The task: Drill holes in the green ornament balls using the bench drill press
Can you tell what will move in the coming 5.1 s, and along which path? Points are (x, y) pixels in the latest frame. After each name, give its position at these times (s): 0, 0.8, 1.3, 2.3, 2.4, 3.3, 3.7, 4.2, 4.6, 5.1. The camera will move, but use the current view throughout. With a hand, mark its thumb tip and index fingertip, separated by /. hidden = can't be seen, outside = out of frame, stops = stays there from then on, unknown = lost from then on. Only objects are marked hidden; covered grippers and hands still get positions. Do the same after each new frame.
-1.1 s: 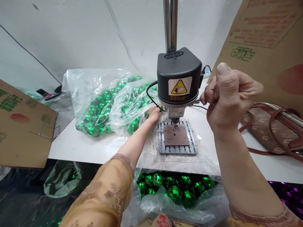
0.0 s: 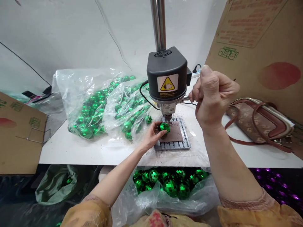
green faceted ornament ball: (164, 128) (166, 127) (170, 128) (169, 129) (169, 129) (178, 154) hidden hidden hidden hidden
green faceted ornament ball: (148, 119) (148, 119) (148, 119) (148, 119) (148, 119) (148, 119) (148, 119) (151, 118) (159, 120) (166, 126)
drill press lever with red knob: (192, 97) (192, 98) (193, 91) (192, 105) (192, 105) (194, 99) stops
left hand: (166, 130)/(162, 122) (170, 131)/(164, 123) (174, 132)/(169, 123) (174, 133)/(168, 124) (174, 133)/(168, 124) (184, 159)/(178, 147) (175, 153)/(179, 150) (151, 118)/(152, 115) (161, 123)/(157, 114) (169, 130)/(166, 120)
right hand: (205, 66)/(200, 97) (203, 63)/(199, 96) (202, 49)/(199, 85) (199, 104)/(205, 122) (198, 106)/(207, 123) (202, 61)/(203, 93) (203, 65)/(202, 94) (204, 67)/(201, 95) (207, 67)/(201, 94) (207, 68)/(202, 95)

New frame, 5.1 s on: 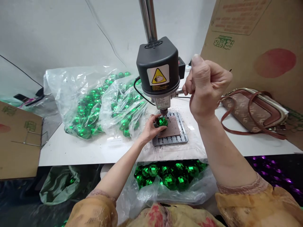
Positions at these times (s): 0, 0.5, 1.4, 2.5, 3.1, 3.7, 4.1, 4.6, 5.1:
green faceted ornament ball: hidden hidden hidden hidden (143, 105) (159, 126) (163, 124) (164, 123) (166, 124)
drill press lever with red knob: (186, 90) (186, 90) (186, 98) (185, 91) (184, 90) (186, 91) stops
left hand: (166, 126)/(163, 115) (171, 127)/(166, 117) (170, 127)/(165, 118) (188, 188)/(190, 169) (144, 111)/(145, 110) (163, 131)/(160, 119) (167, 129)/(163, 119) (170, 127)/(162, 118) (171, 127)/(165, 118)
right hand: (197, 57)/(194, 87) (196, 58)/(195, 88) (192, 98)/(199, 115) (194, 52)/(193, 86) (194, 56)/(193, 88) (196, 58)/(193, 89) (196, 60)/(194, 90) (195, 61)/(194, 92) (196, 67)/(194, 97)

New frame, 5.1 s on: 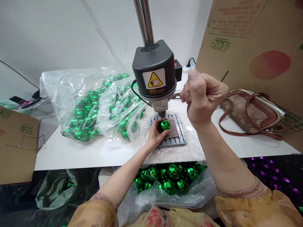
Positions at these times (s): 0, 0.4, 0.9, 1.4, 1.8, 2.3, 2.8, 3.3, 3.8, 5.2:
green faceted ornament ball: (165, 125) (165, 126) (165, 126) (165, 126) (164, 162) hidden hidden hidden hidden hidden
green faceted ornament ball: hidden hidden hidden hidden hidden hidden (146, 114) (157, 121) (163, 124) (165, 125)
drill press lever with red knob: (183, 96) (183, 99) (184, 102) (184, 100) (182, 95) (181, 95) (182, 94) (182, 94) (182, 94) (184, 103)
left hand: (170, 129)/(163, 120) (170, 129)/(163, 121) (170, 129)/(164, 121) (170, 129)/(163, 121) (170, 169)/(168, 155) (150, 128)/(153, 127) (148, 116)/(147, 109) (158, 124)/(154, 117) (166, 130)/(161, 120) (169, 129)/(163, 122)
right hand: (192, 72)/(191, 101) (193, 91)/(195, 113) (189, 103)/(196, 119) (190, 87)/(191, 111) (187, 59)/(189, 89) (189, 59)/(190, 89) (191, 60)/(191, 91) (194, 61)/(191, 90) (193, 62)/(191, 93) (186, 105)/(195, 120)

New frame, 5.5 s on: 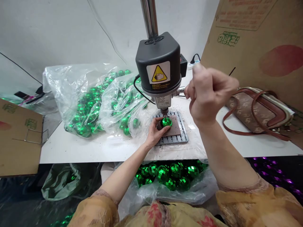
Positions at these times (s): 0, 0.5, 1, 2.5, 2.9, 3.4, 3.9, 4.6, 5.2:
green faceted ornament ball: (166, 122) (147, 174) hidden hidden hidden hidden hidden hidden hidden
green faceted ornament ball: (135, 123) (135, 123) (136, 121) (167, 123) (167, 123) (167, 123) (166, 124) (158, 131) hidden
drill press lever with red knob: (187, 91) (186, 91) (186, 89) (189, 89) (188, 92) (188, 98) (188, 101) (187, 86) (187, 87)
left hand: (170, 125)/(163, 119) (145, 185)/(147, 177) (141, 126)/(144, 122) (170, 128)/(165, 118) (171, 128)/(165, 118) (171, 128)/(165, 118) (171, 128)/(164, 118) (165, 133)/(160, 124) (146, 184)/(148, 167)
right hand: (195, 66)/(194, 98) (196, 46)/(197, 84) (197, 49)/(196, 85) (202, 54)/(196, 89) (201, 68)/(196, 99) (197, 95)/(198, 114) (191, 106)/(198, 119) (196, 42)/(196, 79) (192, 41)/(201, 70)

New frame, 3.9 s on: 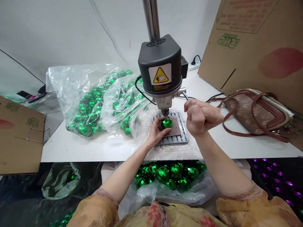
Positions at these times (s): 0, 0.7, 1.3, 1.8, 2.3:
green faceted ornament ball: (167, 124) (159, 132) hidden hidden hidden
drill press lever with red knob: (189, 102) (188, 87) (188, 88) (190, 79) (192, 76)
clear plastic bag of green balls: (168, 181) (168, 181) (168, 181) (162, 197) (157, 215)
left hand: (171, 128)/(165, 118) (165, 133)/(161, 124) (146, 184)/(148, 167) outside outside
right hand: (192, 106)/(199, 119) (198, 44)/(197, 80) (193, 43)/(202, 72) (194, 29)/(195, 54) (196, 33)/(200, 48)

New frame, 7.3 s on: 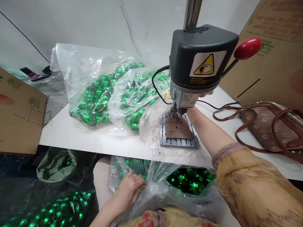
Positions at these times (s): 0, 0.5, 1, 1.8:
clear plastic bag of green balls: (166, 184) (162, 192) (164, 191) (162, 190)
left hand: (143, 182)/(144, 188) (125, 189)/(125, 196) (111, 205)/(106, 174) (129, 187)/(132, 173)

